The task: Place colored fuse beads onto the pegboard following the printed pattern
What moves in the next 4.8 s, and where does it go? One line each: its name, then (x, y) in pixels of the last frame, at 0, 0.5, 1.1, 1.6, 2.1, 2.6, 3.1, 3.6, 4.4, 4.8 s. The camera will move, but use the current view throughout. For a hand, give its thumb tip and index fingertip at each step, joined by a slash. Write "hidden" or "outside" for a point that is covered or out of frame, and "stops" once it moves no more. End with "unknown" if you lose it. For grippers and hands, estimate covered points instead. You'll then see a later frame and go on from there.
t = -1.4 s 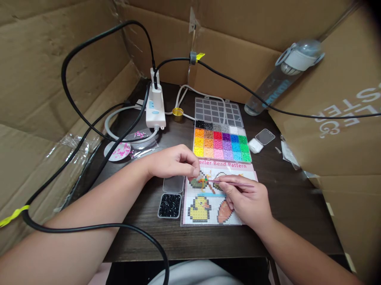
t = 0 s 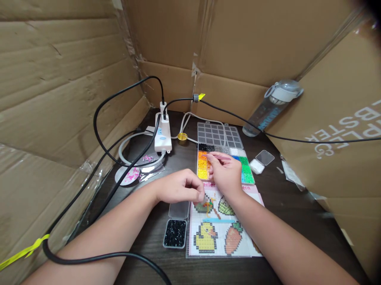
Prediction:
pink tweezers: (219, 158) (219, 157) (230, 157) (245, 206) (239, 207) (243, 207) (279, 161) (265, 153) (227, 161) (225, 161)
right hand: (208, 153)/(207, 155) (208, 153)/(207, 154) (218, 152)/(217, 153) (234, 202)/(229, 203) (227, 205)/(224, 206) (230, 204)/(227, 203) (270, 155)/(265, 158) (258, 146)/(248, 151) (216, 158)/(215, 158) (214, 158)/(213, 159)

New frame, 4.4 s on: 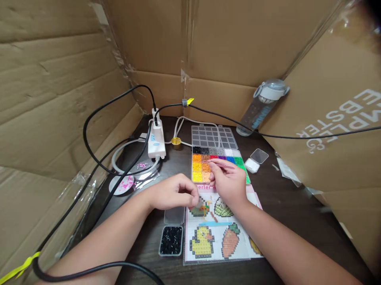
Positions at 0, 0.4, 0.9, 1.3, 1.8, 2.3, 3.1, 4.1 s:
pink tweezers: (220, 164) (219, 163) (216, 155) (213, 160) (213, 160) (213, 160) (241, 194) (231, 204)
right hand: (208, 161)/(208, 161) (207, 161)/(207, 162) (205, 152)/(205, 152) (200, 156)/(202, 157) (201, 156)/(201, 157) (201, 156)/(202, 158) (229, 197)/(228, 197) (220, 208)/(217, 207)

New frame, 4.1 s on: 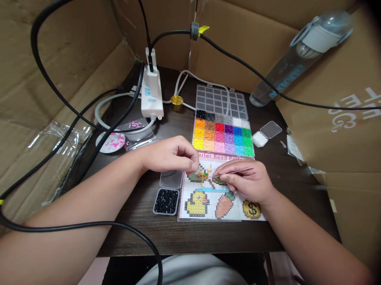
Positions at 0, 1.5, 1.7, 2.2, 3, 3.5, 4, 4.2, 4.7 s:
pink tweezers: (231, 173) (283, 138) (280, 137) (279, 136) (286, 135) (272, 138) (229, 123) (222, 121) (218, 123)
right hand: (218, 176)/(215, 175) (281, 134)/(274, 136) (276, 134)/(268, 137) (277, 132)/(270, 136) (282, 127)/(274, 135) (261, 134)/(254, 135) (215, 120)/(212, 122) (211, 117)/(210, 119) (208, 121)/(205, 120)

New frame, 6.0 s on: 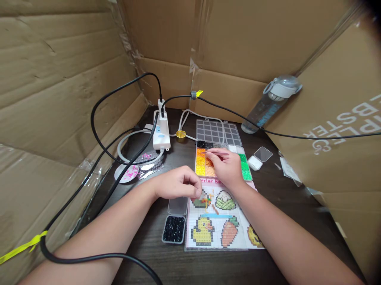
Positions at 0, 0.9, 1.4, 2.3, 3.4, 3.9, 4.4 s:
pink tweezers: (217, 154) (217, 154) (217, 154) (249, 203) (239, 204) (222, 153) (218, 154)
right hand: (208, 153)/(206, 153) (209, 153)/(207, 153) (208, 153)/(207, 153) (235, 199)/(231, 199) (228, 203)/(225, 202) (211, 149)/(209, 150) (209, 152)/(208, 152)

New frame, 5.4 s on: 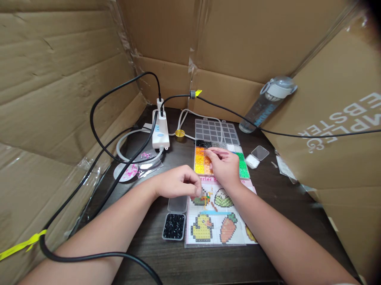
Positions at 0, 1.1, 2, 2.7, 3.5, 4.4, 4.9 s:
pink tweezers: (216, 153) (240, 211) (238, 210) (246, 197) (255, 183) (233, 191) (233, 191)
right hand: (207, 150)/(206, 151) (226, 207)/(222, 205) (224, 207)/(220, 205) unknown

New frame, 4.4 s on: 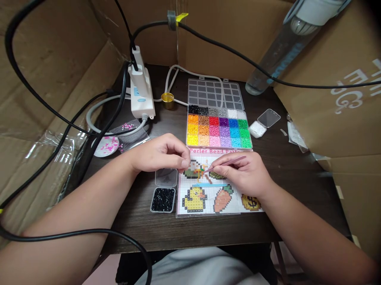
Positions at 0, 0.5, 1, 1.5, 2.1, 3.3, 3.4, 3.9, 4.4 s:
pink tweezers: (227, 164) (227, 163) (277, 127) (286, 118) (277, 121) (272, 119) stops
left hand: (190, 168)/(183, 175) (190, 167)/(184, 174) (191, 165)/(182, 173) (191, 157)/(181, 169) (196, 158)/(186, 169) (192, 161)/(183, 171) stops
right hand: (211, 168)/(210, 170) (211, 167)/(211, 168) (280, 120)/(272, 128) (291, 107)/(285, 116) (282, 114)/(278, 117) (277, 117)/(279, 118) (278, 117)/(280, 118) (277, 119)/(279, 120) (278, 117)/(275, 119)

